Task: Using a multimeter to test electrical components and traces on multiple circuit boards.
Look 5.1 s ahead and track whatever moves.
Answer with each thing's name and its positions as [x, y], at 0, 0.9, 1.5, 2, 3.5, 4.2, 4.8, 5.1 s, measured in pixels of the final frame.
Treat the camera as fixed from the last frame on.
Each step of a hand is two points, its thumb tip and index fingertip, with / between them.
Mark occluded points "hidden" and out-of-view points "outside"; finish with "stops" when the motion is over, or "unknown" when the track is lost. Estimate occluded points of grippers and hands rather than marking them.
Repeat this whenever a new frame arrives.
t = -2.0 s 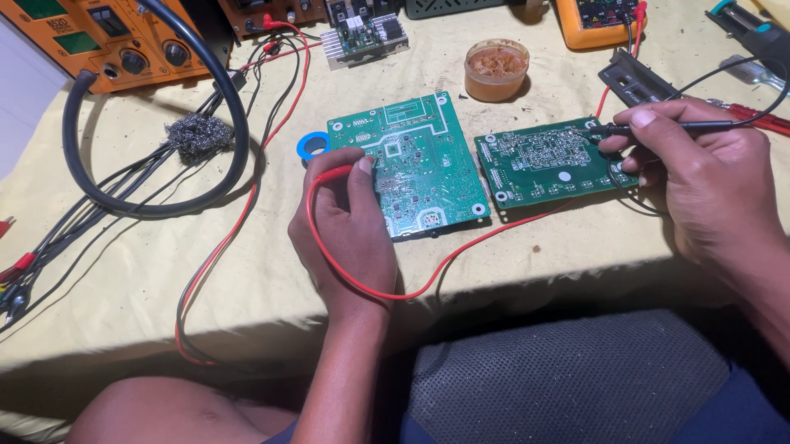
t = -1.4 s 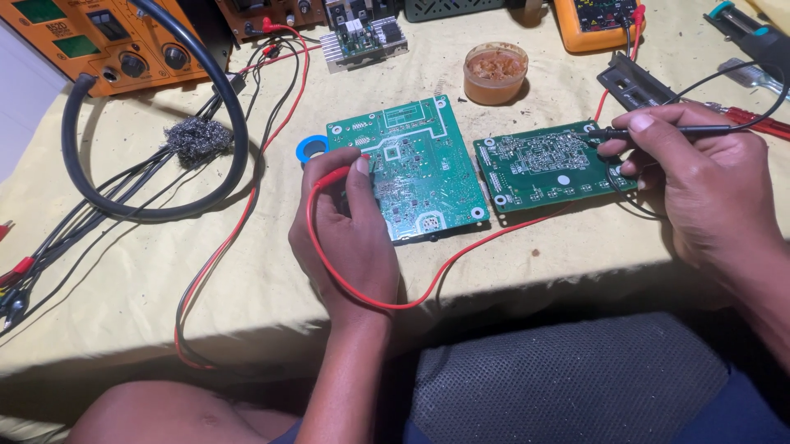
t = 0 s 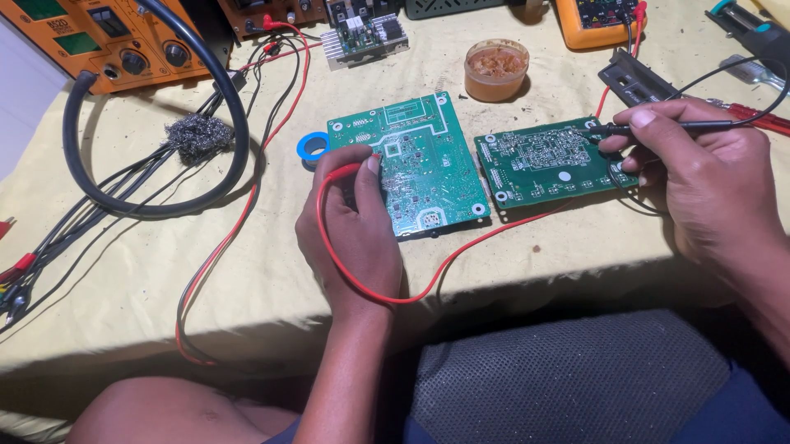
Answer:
red multimeter probe: [352, 168] [334, 171] [337, 170] stops
left hand: [367, 162]/[378, 162] [347, 166]/[353, 160] [351, 164]/[359, 161] stops

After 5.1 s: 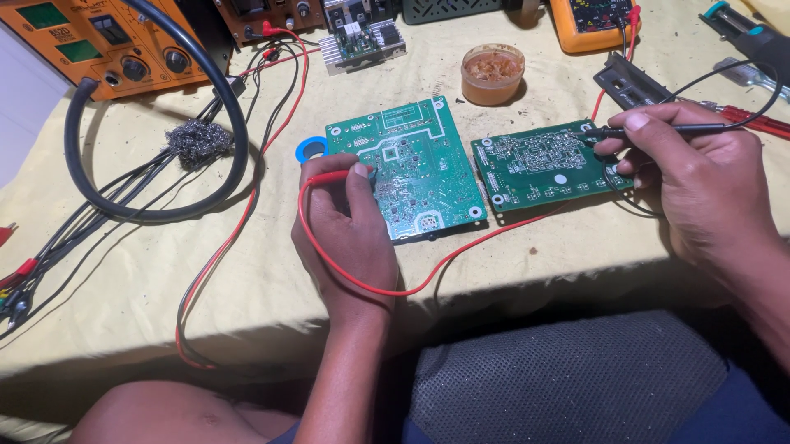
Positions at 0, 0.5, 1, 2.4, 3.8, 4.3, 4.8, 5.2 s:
red multimeter probe: [338, 176] [338, 176] [336, 172] [337, 237] [352, 234] stops
left hand: [352, 171]/[360, 169] [352, 170]/[360, 169] [351, 160]/[363, 159] [367, 214]/[366, 213] [383, 220]/[393, 209] stops

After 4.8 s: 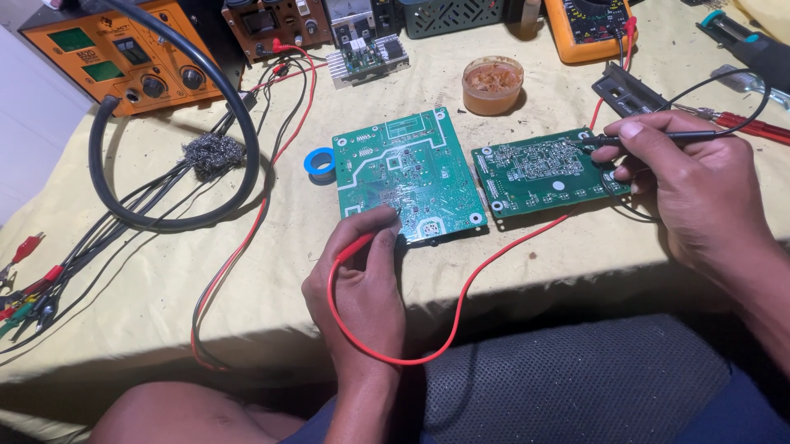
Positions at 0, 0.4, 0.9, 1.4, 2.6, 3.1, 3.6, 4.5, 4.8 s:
red multimeter probe: [360, 243] [360, 243] [361, 244] [358, 231] hidden [630, 122] [606, 125] [660, 127] [666, 92]
black multimeter probe: [649, 138] [650, 139] [650, 139] [681, 123] hidden [644, 116] [625, 121] [661, 98] [684, 62]
large green circuit board: [410, 179] [410, 179] [410, 179] [410, 179] [410, 179] [405, 183] [406, 184] [405, 162] [387, 100]
small green and tan circuit board: [551, 173] [551, 173] [551, 173] [551, 173] [551, 173] [547, 175] [550, 174] [556, 162] [554, 117]
left hand: [388, 231]/[398, 219] [389, 231]/[398, 218] [390, 230]/[397, 218] [389, 208]/[389, 198] [462, 205]/[437, 160] [392, 174]/[327, 164] [353, 171]/[330, 155] [349, 153]/[334, 121] [335, 121]/[309, 80]
right hand: [622, 123]/[612, 132] [622, 123]/[612, 133] [623, 123]/[610, 132] [650, 105]/[631, 98] unknown

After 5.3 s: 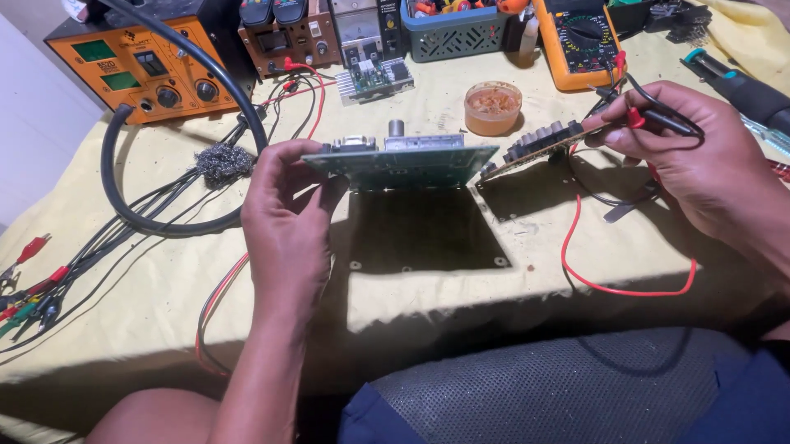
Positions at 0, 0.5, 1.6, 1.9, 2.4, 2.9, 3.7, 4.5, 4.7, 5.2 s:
red multimeter probe: [641, 131] [651, 160] [628, 192] [629, 192] [642, 179] [691, 176] [629, 249] [502, 231] [482, 220] [396, 198]
black multimeter probe: [662, 118] [672, 151] [655, 195] [650, 195] [660, 181] [690, 142] [640, 194] [567, 174] [554, 175] [523, 176]
large green circuit board: [402, 163] [412, 229] [415, 237] stops
small green and tan circuit board: [546, 147] [550, 177] [545, 198] stops
left hand: [336, 182]/[325, 152] [353, 239]/[347, 222] [353, 240]/[351, 224] [382, 258]/[353, 218] [386, 259]/[353, 221] [388, 260]/[347, 218] [593, 250]/[597, 181] [505, 227]/[508, 208] [496, 213]/[494, 195] [417, 200]/[423, 205]
right hand: [607, 140]/[610, 118] [626, 177]/[621, 157] [619, 197]/[596, 193] [611, 196]/[602, 185] [619, 188]/[611, 170] [686, 157]/[656, 132] [597, 197]/[597, 198] [594, 133]/[518, 168] [555, 152]/[507, 169] [515, 162]/[487, 183]

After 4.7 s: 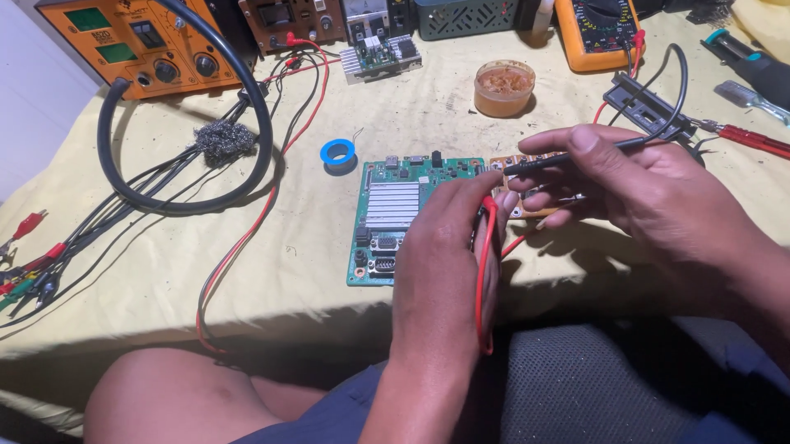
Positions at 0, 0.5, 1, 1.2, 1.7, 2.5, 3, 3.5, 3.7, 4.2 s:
red multimeter probe: [491, 205] [401, 181] [358, 182] [340, 184] [344, 189] [350, 163] [351, 165] stops
black multimeter probe: [569, 159] [535, 160] [557, 149] [561, 143] [534, 122] [485, 139] [509, 123] [528, 129] [535, 126] [634, 116]
left hand: [507, 198]/[504, 179] [423, 183]/[428, 189] [382, 182]/[390, 176] [364, 175]/[376, 176] [361, 179]/[374, 174] [371, 153]/[385, 157] [371, 159]/[383, 163] [371, 161]/[384, 163] stops
right hand: [571, 134]/[519, 152] [527, 145]/[496, 167] [542, 141]/[517, 147] [561, 128]/[523, 139] [523, 119]/[517, 116] [489, 137]/[464, 134] [507, 116]/[488, 121] [523, 120]/[514, 126] [534, 116]/[514, 121] [663, 83]/[623, 110]

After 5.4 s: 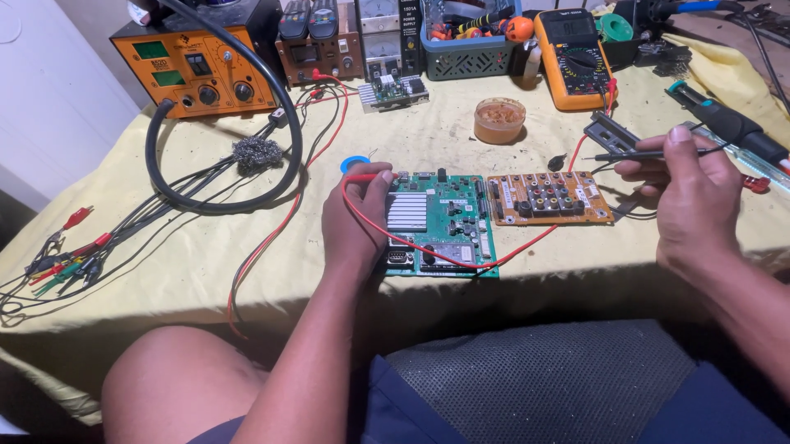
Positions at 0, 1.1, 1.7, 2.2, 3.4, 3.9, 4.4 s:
black multimeter probe: [644, 155] [549, 207] [550, 206] [547, 208] [550, 206] [542, 195] [534, 198]
right hand: [677, 127]/[647, 146] [568, 180]/[540, 200] [562, 183]/[536, 203] [558, 185]/[533, 203] [564, 182]/[538, 202] [547, 184]/[524, 189] [540, 189]/[516, 189]

